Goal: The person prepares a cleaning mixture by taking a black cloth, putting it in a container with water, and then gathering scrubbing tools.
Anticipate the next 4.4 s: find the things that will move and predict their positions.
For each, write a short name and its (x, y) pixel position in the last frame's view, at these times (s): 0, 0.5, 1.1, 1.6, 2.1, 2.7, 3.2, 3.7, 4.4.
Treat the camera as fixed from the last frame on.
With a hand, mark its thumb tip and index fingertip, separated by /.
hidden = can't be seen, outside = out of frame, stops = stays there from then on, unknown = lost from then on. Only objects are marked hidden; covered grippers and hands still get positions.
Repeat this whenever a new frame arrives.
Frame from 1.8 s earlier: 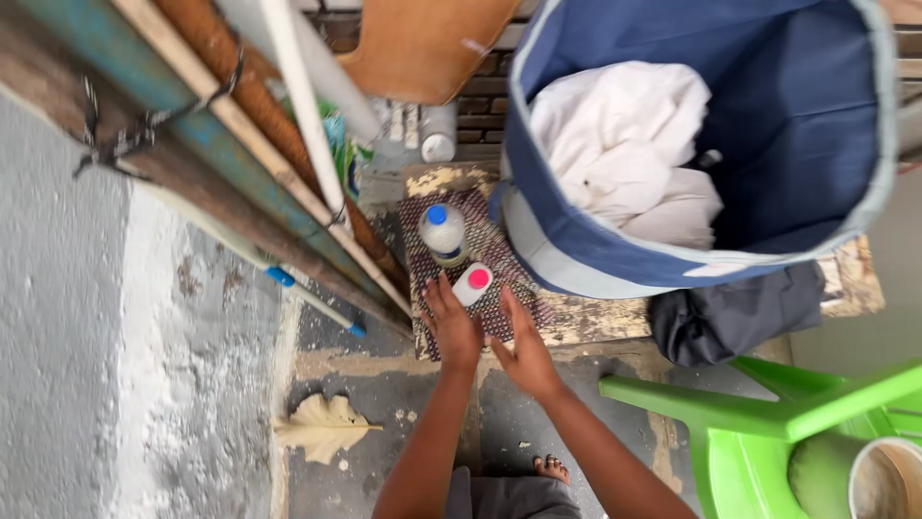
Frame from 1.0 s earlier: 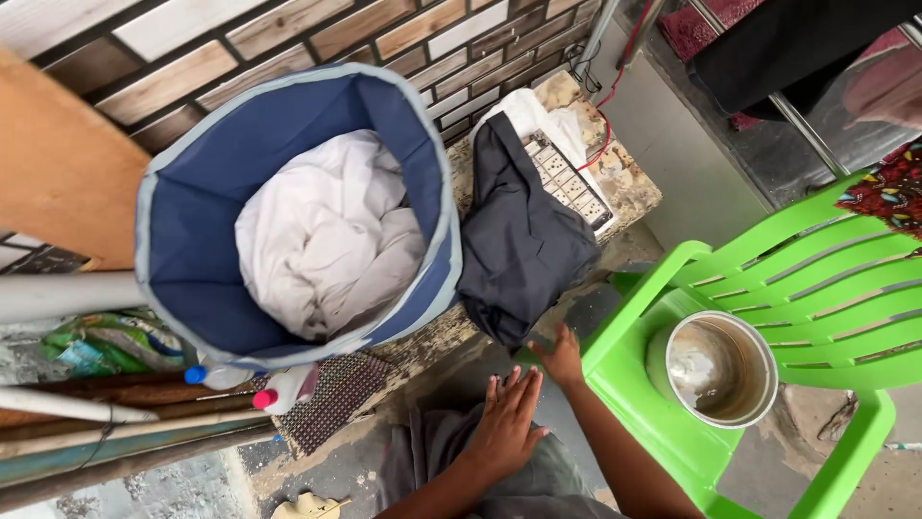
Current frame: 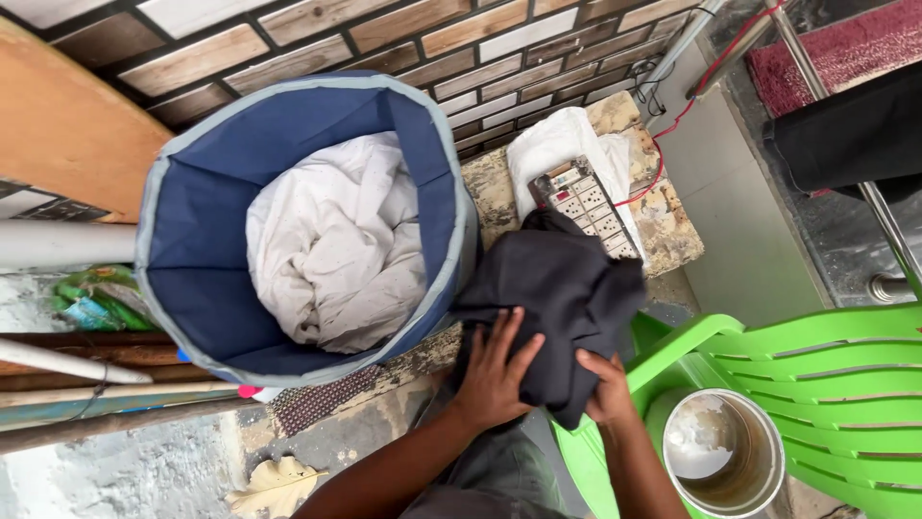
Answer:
black garment: (555, 306) (361, 154) (363, 219) stops
large dark grey cloth: hidden hidden (547, 246) (547, 246) (560, 246) (765, 441) outside outside outside
left hand: (542, 402)/(537, 328) (204, 273)/(169, 241) (348, 309)/(357, 251) (490, 433)/(510, 399) (491, 401)/(506, 361) (629, 312)/(634, 310) (693, 419)/(705, 400) (629, 433)/(614, 425) outside
right hand: (582, 354)/(574, 332) (591, 255)/(571, 218) (435, 268)/(458, 228) (508, 350)/(518, 323) (516, 317)/(518, 314) outside outside outside outside

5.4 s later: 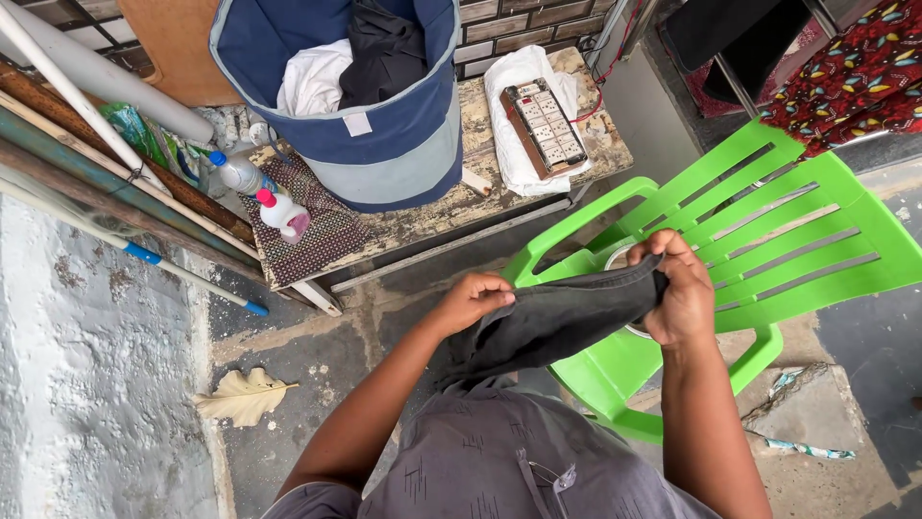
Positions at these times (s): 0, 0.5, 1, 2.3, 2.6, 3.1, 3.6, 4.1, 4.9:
large dark grey cloth: (555, 320) (589, 322) (598, 333) (561, 358) (569, 367) (576, 374) (562, 355) (566, 360) (572, 347)
left hand: (515, 305)/(512, 306) (571, 330)/(574, 292) (551, 300)/(552, 293) (572, 326)/(563, 321) (575, 332)/(559, 347) (583, 339)/(571, 359) (560, 305)/(556, 319) (582, 332)/(574, 319) (580, 305)/(572, 305)
right hand: (658, 262)/(653, 250) (642, 273)/(637, 262) (721, 274)/(721, 263) (574, 309)/(580, 326) (581, 326)/(577, 349) (617, 337)/(596, 354) (585, 324)/(590, 327) (591, 321)/(596, 329) (593, 308)/(590, 302)

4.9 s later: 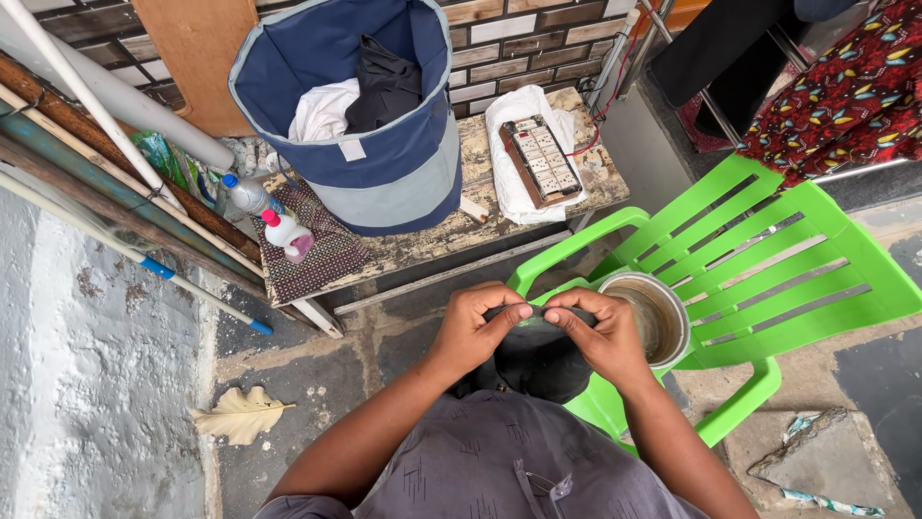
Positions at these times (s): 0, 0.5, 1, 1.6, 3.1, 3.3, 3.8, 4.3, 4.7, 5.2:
large dark grey cloth: (536, 358) (542, 357) (534, 358) (531, 368) (504, 334) (534, 342) (526, 339) (490, 305) (482, 337) (459, 335)
left hand: (531, 310)/(526, 311) (526, 315)/(527, 330) (516, 317)/(518, 330) (541, 328)/(536, 339) (463, 257)/(469, 273) (522, 332)/(516, 293) (508, 318)/(503, 305) (291, 239)/(289, 256) (413, 217)/(422, 236) (488, 205)/(479, 191)
right hand: (549, 316)/(548, 311) (561, 316)/(560, 319) (559, 313)/(555, 320) (541, 315)/(558, 331) (550, 343)/(553, 311) (546, 309)/(556, 303) (558, 302)/(579, 286) (832, 264)/(832, 279) (701, 227)/(705, 224) (479, 339)/(492, 320)

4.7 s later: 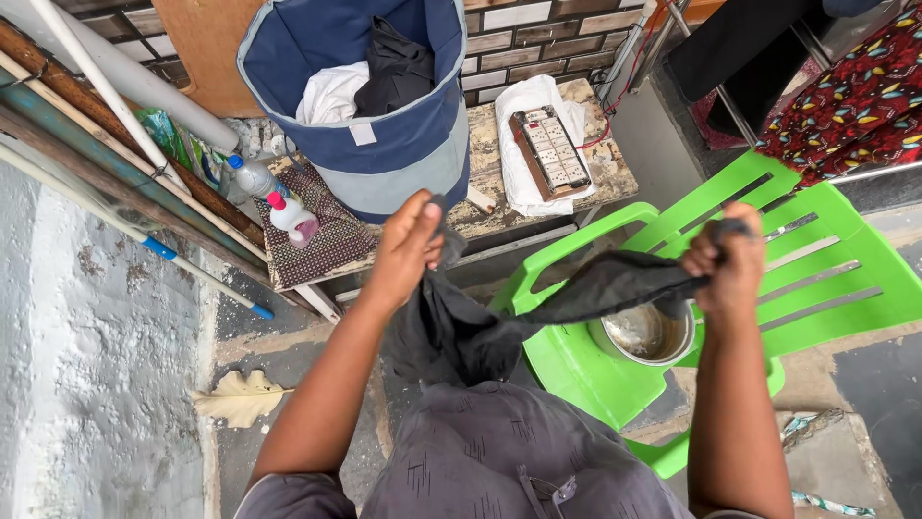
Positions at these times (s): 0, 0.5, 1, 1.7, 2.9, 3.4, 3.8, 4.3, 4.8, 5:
large dark grey cloth: (497, 329) (475, 327) (529, 338) (472, 277) (479, 310) (459, 317) (533, 355) (534, 355) (529, 349) (525, 351)
left hand: (432, 205)/(440, 224) (521, 194)/(510, 179) (537, 305)/(537, 279) (304, 202)/(314, 204) (474, 175)/(494, 200) (382, 179)/(403, 199) (540, 332)/(529, 328) (537, 323)/(535, 323) (534, 324)/(523, 315) (533, 327)/(520, 320)
right hand: (725, 224)/(729, 221) (490, 331)/(502, 313) (563, 289)/(555, 284) (755, 250)/(755, 274) (518, 360)/(510, 338) (530, 337)/(523, 328) (561, 303)/(559, 322) (567, 323)/(571, 303) (570, 316)/(564, 302) (566, 318)/(570, 315)

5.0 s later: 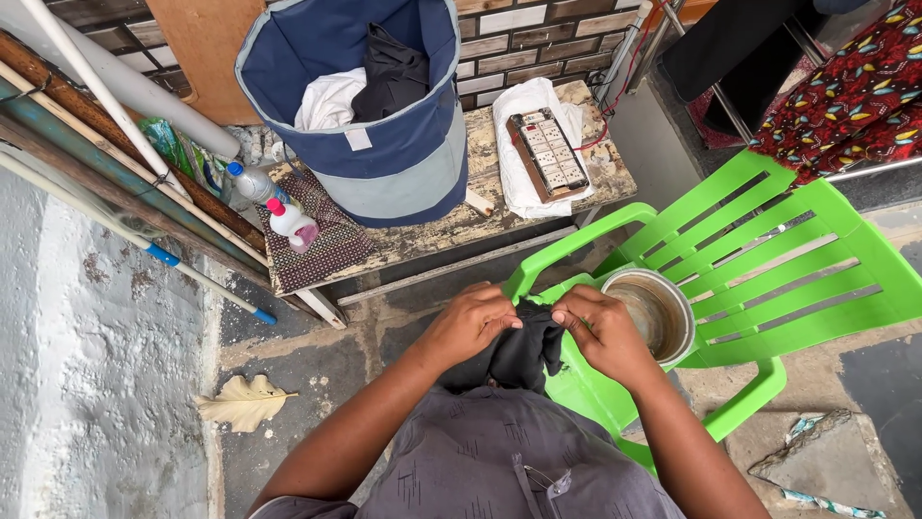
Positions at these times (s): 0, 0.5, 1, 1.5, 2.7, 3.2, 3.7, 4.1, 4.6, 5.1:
large dark grey cloth: (513, 350) (481, 325) (531, 324) (571, 320) (521, 354) (523, 352) (520, 362) (531, 364) stops
left hand: (520, 326)/(508, 320) (371, 262)/(360, 264) (525, 314)/(517, 281) (505, 319)/(517, 298) (492, 336)/(497, 350) (516, 326)/(526, 325) (511, 330)/(536, 352) (514, 318)/(523, 319) (525, 324)/(529, 342) (524, 325)/(536, 337)
right hand: (552, 317)/(556, 314) (722, 263)/(708, 287) (626, 271)/(617, 280) (671, 265)/(687, 268) (523, 313)/(522, 322) (537, 321)/(536, 320) (539, 325)/(540, 339) (541, 331)/(542, 341) (532, 337)/(542, 353) (542, 331)/(539, 347)

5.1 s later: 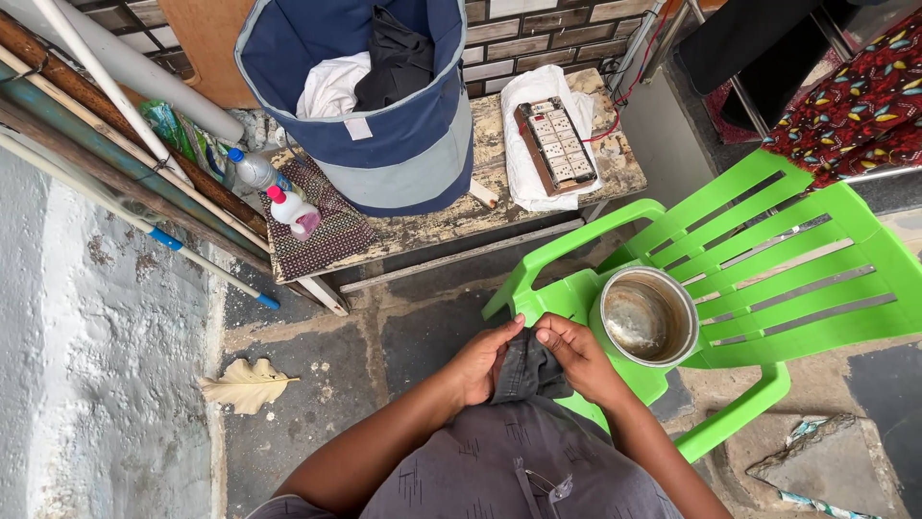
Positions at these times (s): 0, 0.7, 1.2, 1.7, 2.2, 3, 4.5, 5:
large dark grey cloth: (526, 368) (503, 351) (486, 334) (395, 266) (403, 168) (339, 69) (387, 49) (387, 49)
small dark grey rag: hidden hidden hidden (645, 355) (607, 281) (521, 116) (545, 146) (512, 138)
left hand: (523, 322)/(535, 335) (468, 272)/(470, 292) (443, 244)/(453, 256) (327, 198)/(331, 220) (376, 194)/(406, 173) (345, 53)/(334, 49) (539, 81)/(575, 116) (517, 101)/(533, 103)
right hand: (540, 330)/(537, 345) (499, 432)/(515, 429) (538, 350)/(539, 337) (700, 305)/(693, 305) (464, 271)/(471, 235) (554, 58)/(551, 49) (601, 178)/(556, 178) (527, 202)/(529, 202)

